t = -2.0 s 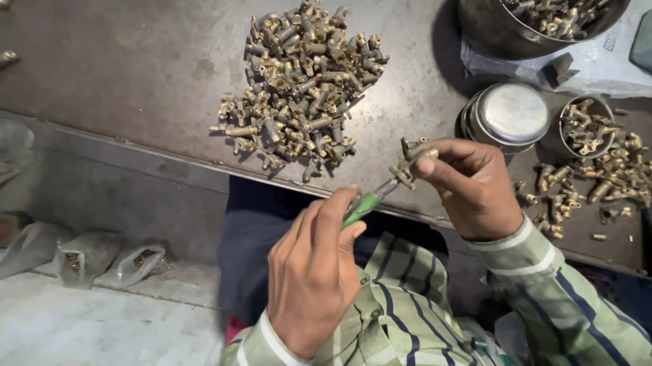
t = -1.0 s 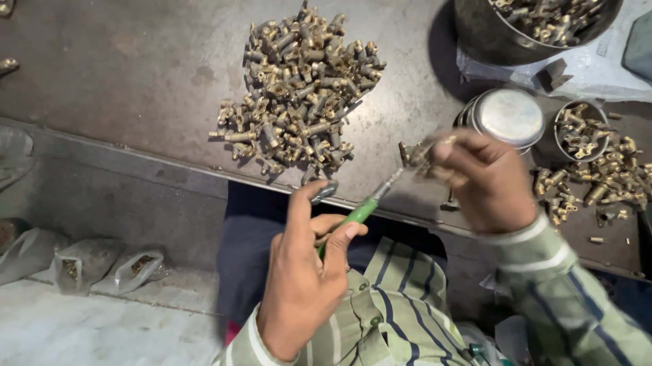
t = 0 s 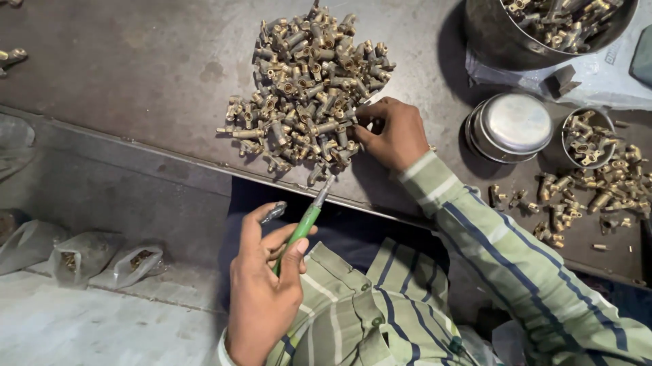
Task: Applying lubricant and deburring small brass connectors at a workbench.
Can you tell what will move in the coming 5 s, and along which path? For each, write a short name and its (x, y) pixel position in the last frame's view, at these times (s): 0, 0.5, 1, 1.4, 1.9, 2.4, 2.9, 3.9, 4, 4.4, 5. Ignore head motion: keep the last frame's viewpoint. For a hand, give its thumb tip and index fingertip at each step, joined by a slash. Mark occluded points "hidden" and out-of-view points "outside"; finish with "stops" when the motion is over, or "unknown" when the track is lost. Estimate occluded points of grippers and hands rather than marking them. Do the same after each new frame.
green-handled tool: (305, 224) (311, 217) (356, 211) (359, 227) (345, 216) (320, 242) (369, 234) (375, 232) (385, 235) (466, 265) (472, 271)
brass connector: (431, 151) (431, 151) (431, 151) (431, 151) (411, 172) (359, 209) (412, 193) hidden hidden hidden hidden
small tapered brass plug: hidden (363, 120) (400, 180) (416, 190) (390, 180) hidden hidden (400, 177) (411, 167) (397, 197) (401, 203)
left hand: (302, 240)/(282, 207) (307, 230)/(286, 197) (351, 224)/(344, 184) (357, 235)/(340, 195) (344, 223)/(331, 191) (320, 248)/(297, 225) (368, 238)/(336, 193) (373, 237)/(344, 189) (386, 236)/(356, 183) (365, 238)/(380, 186) (337, 236)/(391, 189)
right hand: (356, 130)/(360, 110) (362, 121)/(369, 112) (406, 185)/(399, 168) (426, 198)/(412, 201) (423, 176)/(411, 158) (393, 202)/(383, 168) (397, 181)/(385, 159) (394, 219)/(377, 207) (399, 220)/(379, 208) (432, 231)/(412, 203) (433, 234)/(411, 213)

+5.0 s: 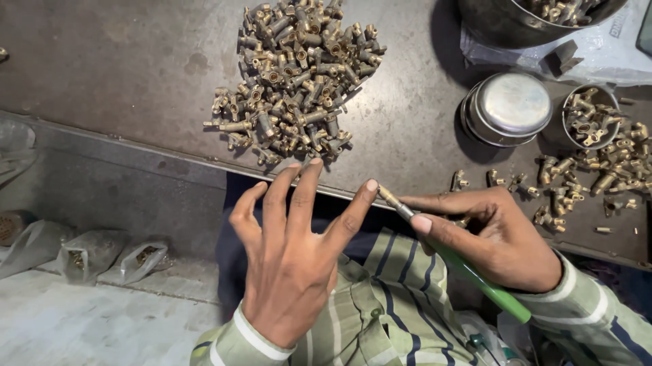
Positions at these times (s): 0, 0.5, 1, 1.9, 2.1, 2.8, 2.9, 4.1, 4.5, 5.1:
green-handled tool: (461, 262) (459, 258) (413, 221) (341, 204) (332, 210) (353, 222) (348, 212) (338, 220) (357, 222) (325, 219)
brass connector: hidden hidden hidden (416, 156) (409, 156) (415, 160) (417, 155) (401, 173) (427, 159) (401, 172)
small tapered brass plug: (387, 195) (387, 186) (381, 131) hidden hidden hidden hidden hidden (415, 170) hidden
left hand: (320, 233)/(369, 183) (338, 240)/(379, 189) (373, 241)/(326, 171) (314, 219)/(303, 188) (312, 225)/(289, 197) (329, 231)/(331, 206) (341, 222)/(318, 199) (329, 228)/(315, 197) (337, 231)/(331, 195) (312, 233)/(296, 206)
right hand: (420, 226)/(399, 205) (423, 216)/(398, 198) (407, 173)/(385, 166) (437, 150)/(411, 128) (439, 151)/(413, 128) (432, 158)/(418, 149) (434, 155)/(418, 146) (418, 167)/(408, 156) (451, 151)/(446, 136) (421, 175)/(405, 160)

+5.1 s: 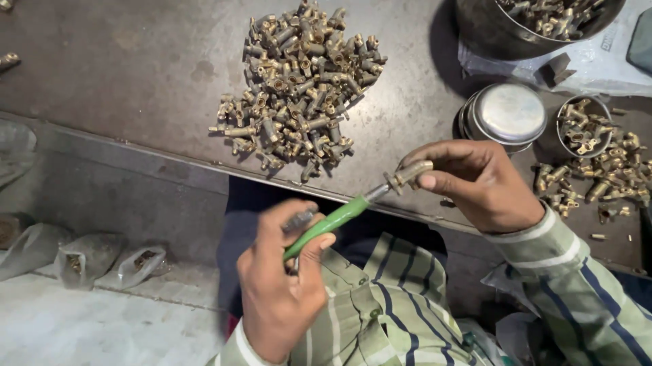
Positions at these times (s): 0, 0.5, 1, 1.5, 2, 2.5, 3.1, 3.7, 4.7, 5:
green-handled tool: (332, 221) (368, 187) (312, 200) (274, 224) (287, 219) (274, 233) (325, 229) (449, 232) (476, 264) (445, 237)
brass connector: (407, 175) (476, 126) hidden hidden hidden hidden hidden hidden hidden hidden
brass connector: hidden hidden hidden hidden (357, 162) (325, 195) (421, 175) hidden hidden hidden
left hand: (319, 234)/(304, 207) (355, 193)/(342, 140) (312, 221)/(278, 192) (274, 254)/(239, 232) (280, 237)/(262, 207) (270, 248)/(255, 212) (319, 228)/(307, 193) (352, 228)/(332, 166) (333, 225)/(390, 170) (380, 230)/(344, 153)
right hand: (424, 180)/(408, 166) (501, 124)/(471, 126) (500, 101)/(498, 91) (362, 152)/(357, 136) (366, 160)/(362, 149) (341, 209)/(340, 187) (410, 145)/(395, 131) (446, 181)/(412, 182) (443, 208)/(408, 191) (429, 175)/(394, 161)

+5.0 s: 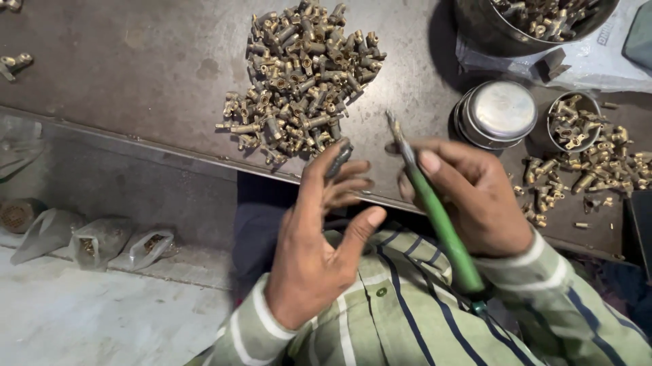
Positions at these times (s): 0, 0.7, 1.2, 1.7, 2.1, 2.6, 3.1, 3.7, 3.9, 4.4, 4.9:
green-handled tool: (439, 221) (353, 180) (338, 196) (360, 206) (363, 191) (351, 199) (356, 211) (350, 194) (348, 194) (339, 185) (322, 182)
brass connector: hidden (407, 142) (404, 152) (413, 146) (411, 140) (416, 153) (432, 137) (413, 147) (410, 150) (464, 87) hidden
left hand: (381, 213)/(349, 144) (325, 205)/(339, 181) (319, 204)/(310, 171) (343, 210)/(340, 181) (347, 203)/(337, 172) (346, 200)/(332, 165) (342, 207)/(341, 179) (343, 203)/(332, 168) (341, 204)/(326, 167) (330, 195)/(310, 160) (311, 193)/(291, 163)
right hand: (426, 165)/(394, 152) (433, 120)/(417, 118) (414, 147)/(400, 127) (430, 141)/(417, 133) (429, 131)/(417, 127) (430, 137)/(410, 127) (436, 148)/(423, 135) (423, 157)/(411, 126) (435, 152)/(419, 128) (473, 86)/(468, 77) (386, 41)/(387, 32)

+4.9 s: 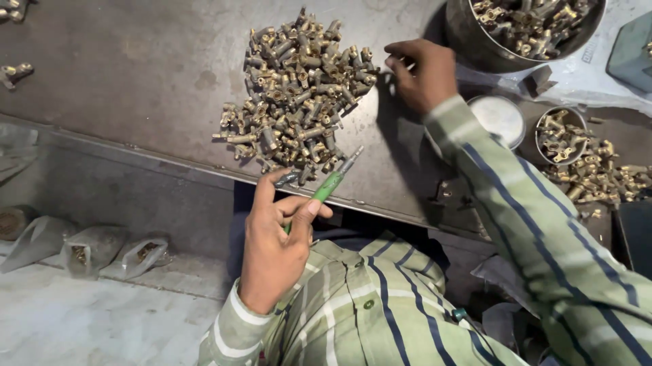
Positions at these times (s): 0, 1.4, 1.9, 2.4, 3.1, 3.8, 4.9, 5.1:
green-handled tool: (324, 191) (288, 230) (335, 220) (423, 232) (456, 259) (341, 184) (341, 212) (347, 202)
brass connector: hidden (319, 196) (411, 157) hidden hidden (396, 186) (399, 169) (408, 153)
left hand: (314, 202)/(294, 172) (282, 243)/(272, 222) (324, 223)/(312, 188) (347, 229)/(334, 177) (362, 226)/(371, 173) (340, 210)/(312, 174) (313, 222)/(304, 189) (324, 219)/(313, 190)
right hand: (387, 55)/(388, 47) (373, 182)/(364, 174) (414, 133)/(400, 129) (407, 194)/(396, 175) (420, 218)/(398, 190) (382, 156)/(368, 147) (414, 168)/(402, 152) (425, 143)/(409, 135)

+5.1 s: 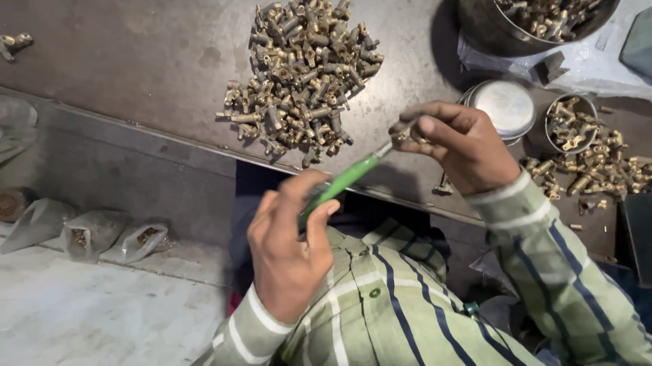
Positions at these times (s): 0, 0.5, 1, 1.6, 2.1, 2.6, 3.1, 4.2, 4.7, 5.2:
green-handled tool: (344, 180) (350, 190) (343, 187) (334, 187) (341, 188) (326, 193) (319, 178) (346, 159) (324, 174) (274, 217)
brass connector: (406, 134) (405, 136) (429, 109) (396, 137) (407, 134) (398, 145) hidden hidden hidden hidden
brass connector: hidden hidden hidden hidden hidden hidden hidden (384, 123) (364, 136) (303, 177)
left hand: (321, 198)/(310, 167) (334, 193)/(321, 165) (335, 196)/(319, 168) (317, 189)/(302, 156) (331, 193)/(316, 154) (316, 194)/(297, 156) (311, 186)/(287, 153) (327, 187)/(329, 150) (325, 196)/(331, 164) (272, 229)/(260, 210)
right hand: (424, 124)/(408, 116) (422, 134)/(409, 130) (453, 101)/(434, 98) (409, 137)/(397, 132) (430, 135)/(405, 125) (408, 147)/(398, 134) outside (391, 140)/(393, 133) (369, 155)/(371, 146) (363, 160)/(356, 150)

